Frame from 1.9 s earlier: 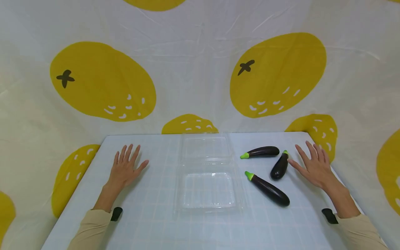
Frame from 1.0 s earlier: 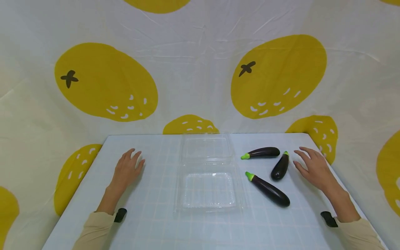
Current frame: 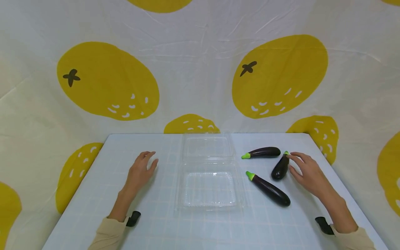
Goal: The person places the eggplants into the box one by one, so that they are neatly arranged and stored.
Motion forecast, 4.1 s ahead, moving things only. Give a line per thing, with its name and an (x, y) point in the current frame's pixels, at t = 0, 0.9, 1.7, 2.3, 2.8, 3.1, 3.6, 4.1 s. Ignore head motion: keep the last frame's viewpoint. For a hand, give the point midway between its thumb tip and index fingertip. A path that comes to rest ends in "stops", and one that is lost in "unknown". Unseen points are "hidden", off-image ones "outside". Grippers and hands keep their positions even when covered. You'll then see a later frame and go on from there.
dark purple eggplant with green stem: (269, 189) (269, 189) (269, 189) (269, 189) (268, 188) (268, 187) (267, 181) (263, 177)
left hand: (154, 158) (171, 161) (178, 165) stops
right hand: (290, 163) (279, 171) (270, 180) (267, 185) (267, 190) (267, 189) (267, 183) (264, 180)

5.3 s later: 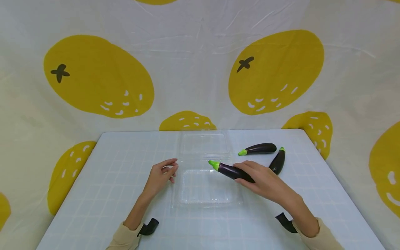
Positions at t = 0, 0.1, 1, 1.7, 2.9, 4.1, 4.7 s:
dark purple eggplant with green stem: (233, 173) (230, 173) (210, 180) (206, 190) (206, 197) stops
right hand: (235, 176) (232, 176) (213, 183) (208, 194) (207, 195) (236, 169) (253, 160)

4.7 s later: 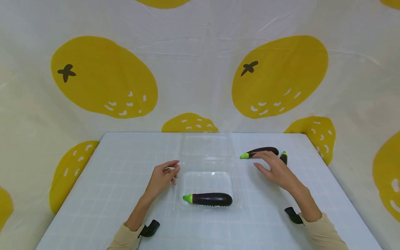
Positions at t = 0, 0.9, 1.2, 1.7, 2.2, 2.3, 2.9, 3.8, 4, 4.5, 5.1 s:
dark purple eggplant with green stem: (283, 161) (283, 161) (279, 166) (281, 167) (283, 167) (284, 167) (283, 163) (265, 160) (261, 160) (248, 161) (229, 162)
right hand: (255, 164) (274, 161) (276, 161) (281, 163) (286, 167) (287, 167) (286, 163) (267, 161) (263, 161) (251, 163) (231, 165)

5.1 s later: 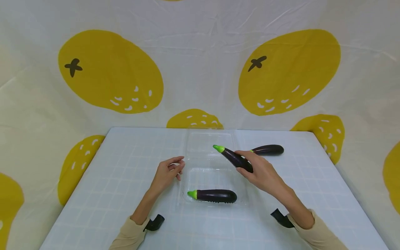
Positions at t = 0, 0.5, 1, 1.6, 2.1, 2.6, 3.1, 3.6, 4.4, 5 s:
dark purple eggplant with green stem: (234, 159) (221, 165) (214, 172) (212, 180) (212, 182) stops
right hand: (237, 162) (223, 169) (217, 175) (215, 182) (214, 184) (214, 182) (222, 175) (232, 167) (253, 155) (262, 151)

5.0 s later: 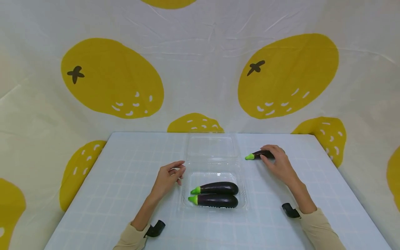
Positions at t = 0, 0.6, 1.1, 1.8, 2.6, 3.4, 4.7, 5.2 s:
dark purple eggplant with green stem: (265, 154) (265, 154) (265, 154) (265, 155) (265, 155) (258, 156) (235, 156) (224, 158)
right hand: (263, 154) (264, 156) (265, 156) (266, 156) (268, 156) (260, 157) (235, 159) (225, 162)

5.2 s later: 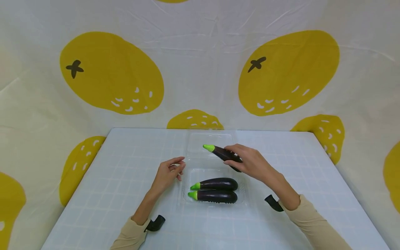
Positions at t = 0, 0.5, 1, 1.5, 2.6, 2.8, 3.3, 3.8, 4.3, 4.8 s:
dark purple eggplant with green stem: (224, 155) (217, 162) (214, 168) (213, 171) stops
left hand: (184, 163) (183, 163) (183, 163) (183, 163) (184, 163) (184, 163) (183, 163) (182, 157) (181, 150) (182, 146)
right hand: (225, 159) (217, 165) (214, 171) (214, 173) (217, 173) (221, 170) (230, 164) (238, 156) (237, 148) (236, 144)

